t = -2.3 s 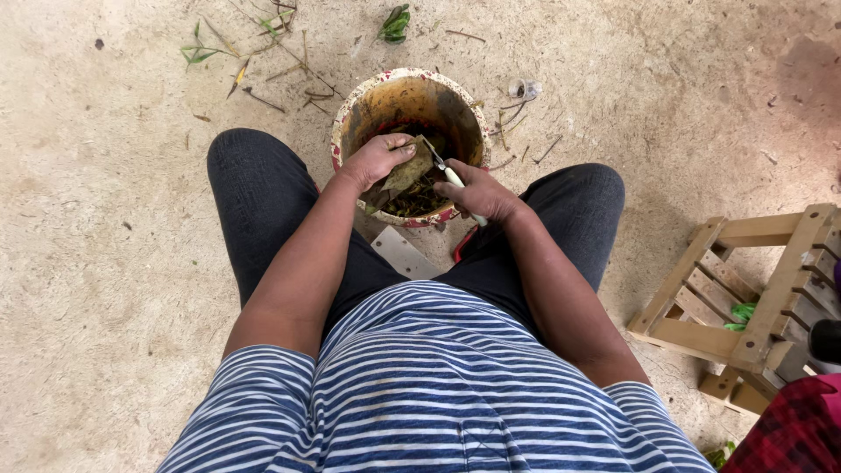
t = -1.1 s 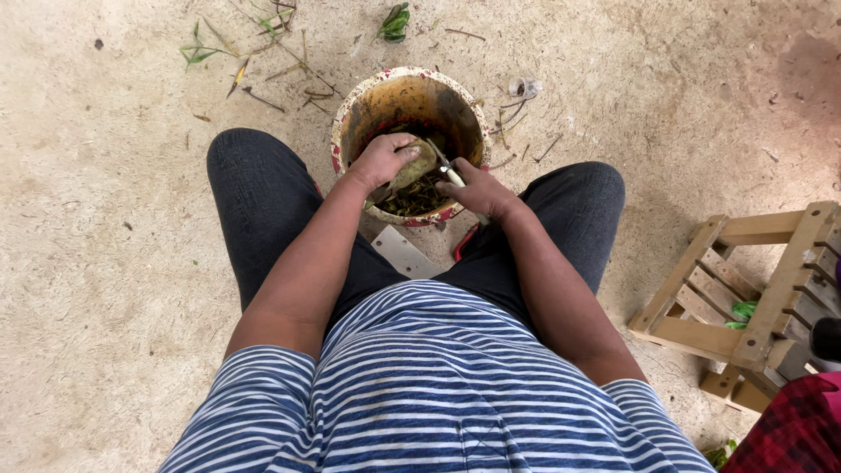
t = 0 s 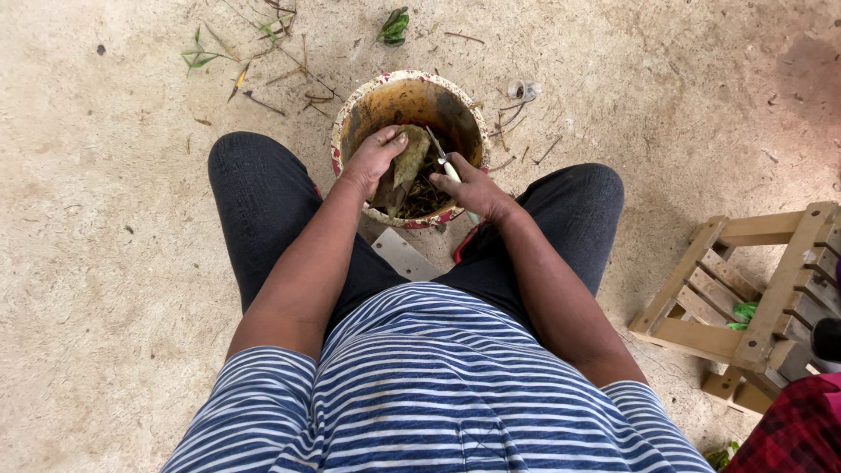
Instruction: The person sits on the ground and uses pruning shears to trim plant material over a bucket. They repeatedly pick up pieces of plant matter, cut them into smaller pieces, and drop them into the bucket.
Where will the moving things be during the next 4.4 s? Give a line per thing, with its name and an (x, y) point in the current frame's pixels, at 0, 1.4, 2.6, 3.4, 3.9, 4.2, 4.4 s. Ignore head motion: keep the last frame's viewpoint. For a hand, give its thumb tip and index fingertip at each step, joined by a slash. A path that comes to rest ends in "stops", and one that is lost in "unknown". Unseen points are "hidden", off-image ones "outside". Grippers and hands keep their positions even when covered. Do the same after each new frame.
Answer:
white-handled pruning shears: (448, 167) (444, 178) (446, 171) (457, 151) (465, 146) (462, 149) (468, 153)
bunch of wilted leaves: (406, 164) (409, 165) (410, 164) (425, 162) (434, 152) (428, 147) (410, 146)
left hand: (405, 139)/(411, 134) (408, 151)/(409, 139) (412, 148)/(414, 141) (427, 145)/(420, 125) (443, 156)/(448, 132) (432, 157)/(435, 144) (413, 143)/(418, 137)
right hand: (428, 176)/(442, 156) (436, 193)/(447, 160) (430, 182)/(443, 173) (435, 154)/(443, 133) (444, 147)/(442, 136) (442, 151)/(439, 139) (446, 150)/(454, 141)

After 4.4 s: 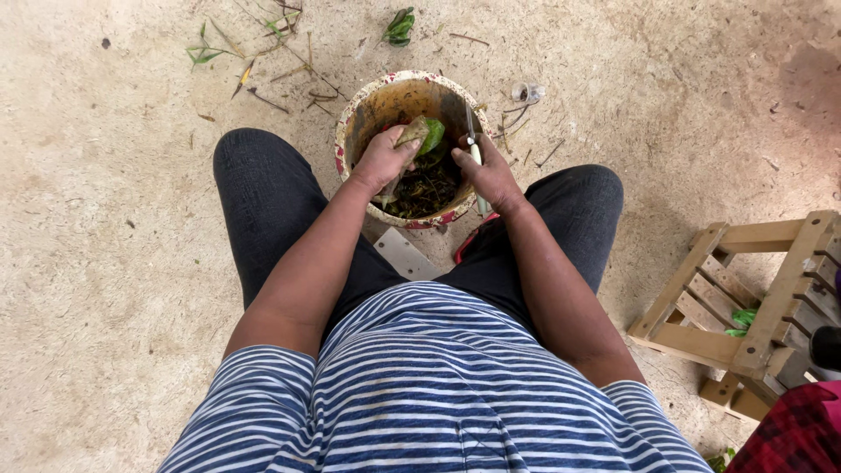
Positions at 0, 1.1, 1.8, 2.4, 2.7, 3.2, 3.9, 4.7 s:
white-handled pruning shears: (474, 152) (461, 169) (460, 160) (456, 172) (455, 167) (456, 173) (461, 176) (454, 178)
left hand: (420, 141)/(425, 136) (417, 139)/(422, 129) (423, 147)/(429, 140) (422, 142)/(427, 134) (424, 143)/(429, 137) (422, 147)/(430, 143) (419, 149)/(424, 135) (432, 161)/(426, 134)
right hand: (453, 150)/(461, 140) (444, 167)/(452, 176) (443, 164)/(460, 153) (441, 169)/(443, 167) (439, 169)/(444, 179) (437, 172)/(440, 173) (442, 182)/(457, 162) (442, 184)/(456, 170)

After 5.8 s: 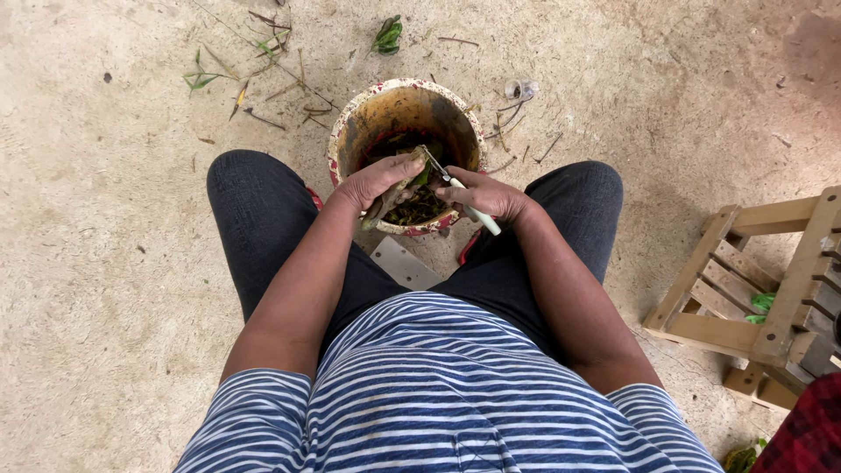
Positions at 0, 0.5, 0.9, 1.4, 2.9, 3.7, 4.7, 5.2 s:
white-handled pruning shears: (456, 185) (456, 189) (451, 189) (455, 182) (438, 181) (443, 182) (444, 196) (448, 184)
left hand: (420, 163)/(432, 165) (424, 179)/(431, 177) (425, 186)/(432, 182) (415, 161)/(417, 161) (415, 161)/(418, 158) (415, 172)/(422, 175) (420, 185)/(427, 183) (418, 178)/(424, 177)

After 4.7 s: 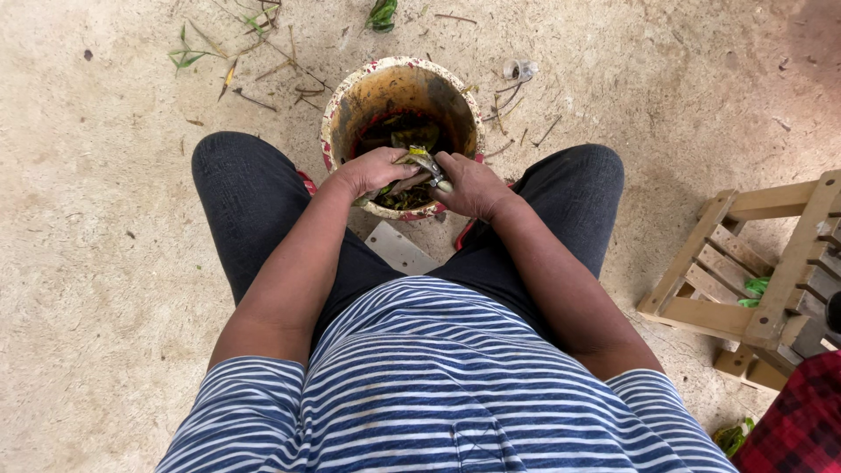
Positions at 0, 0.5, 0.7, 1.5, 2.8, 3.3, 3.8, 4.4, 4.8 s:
white-handled pruning shears: (440, 181) (444, 170) (445, 162) (447, 179) (445, 179) (445, 169) (447, 179) stops
bunch of wilted leaves: (410, 169) (405, 164) (401, 161) (410, 147) (408, 161) stops
left hand: (416, 171)/(423, 168) (413, 163)/(420, 162) (410, 160)/(417, 153) (420, 147)/(422, 141) (418, 157)/(424, 160) (416, 154)/(415, 154) (410, 150)/(413, 152) (415, 157)/(420, 152) (409, 158)/(408, 152)
right hand: (435, 190)/(438, 165) (426, 175)/(438, 158) (433, 179)/(443, 151) (427, 186)/(441, 160) (430, 189)/(441, 169) (434, 181)/(444, 167) (430, 191)/(446, 162) stops

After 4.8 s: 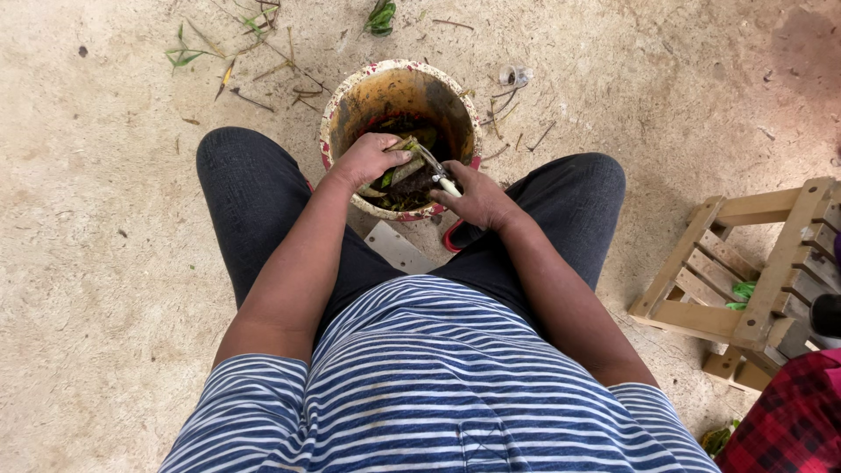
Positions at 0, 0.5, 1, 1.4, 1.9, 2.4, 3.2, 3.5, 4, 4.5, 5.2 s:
white-handled pruning shears: (444, 181) (441, 185) (443, 176) (439, 186) (441, 175) (438, 173) (458, 153) (464, 153) (445, 175) stops
bunch of wilted leaves: (403, 160) (408, 167) (408, 164) (397, 143) (411, 152) (408, 152) (421, 161) (429, 156) (405, 142) (413, 151) (399, 150)
left hand: (407, 159)/(405, 154) (415, 167)/(417, 159) (417, 161)/(412, 148) (397, 133)/(394, 133) (417, 146)/(412, 142) (411, 144)/(410, 140) (428, 142)/(435, 148) (443, 167)/(440, 161) (407, 139)/(411, 131) (418, 155)/(420, 152) (404, 141)/(402, 134)
right hand: (432, 196)/(444, 168) (431, 198)/(442, 162) (430, 185)/(442, 174) (423, 191)/(429, 191) (425, 179)/(434, 181) (423, 180)/(433, 179) (434, 159)/(438, 150) (440, 156)/(444, 146) (424, 186)/(443, 161) (429, 183)/(440, 170) (429, 179)/(433, 189)

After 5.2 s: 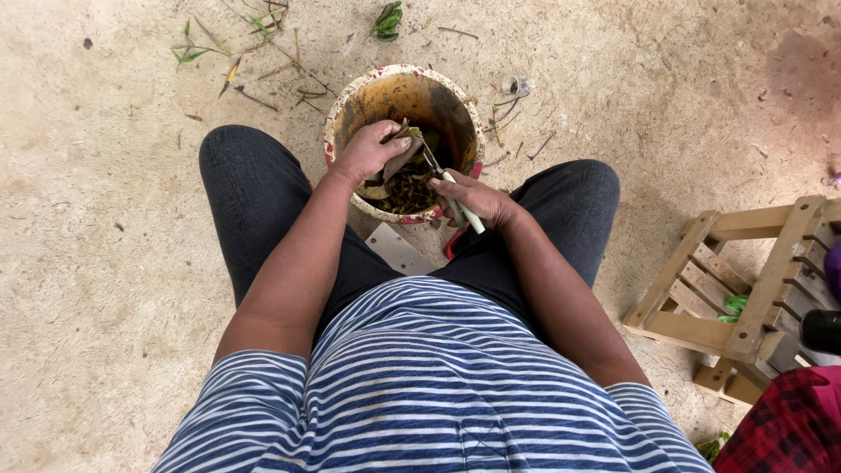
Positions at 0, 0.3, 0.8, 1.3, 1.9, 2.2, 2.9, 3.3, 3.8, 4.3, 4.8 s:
left hand: (408, 142)/(405, 134) (420, 151)/(411, 145) (416, 146)/(416, 141) (412, 151)/(415, 147) (415, 157)/(415, 148) (410, 152)/(405, 137) (417, 154)/(414, 144) (412, 155)/(410, 140) (407, 150)/(406, 138) (412, 152)/(412, 143) (408, 155)/(412, 150)
right hand: (432, 179)/(435, 190) (433, 174)/(428, 184) (428, 177)/(435, 187) (436, 181)/(431, 183) (431, 180)/(447, 162) (429, 196)/(442, 174) (432, 190)/(443, 170) (435, 184)/(446, 173) (426, 192)/(451, 161) (427, 186)/(445, 167) (427, 193)/(441, 183)

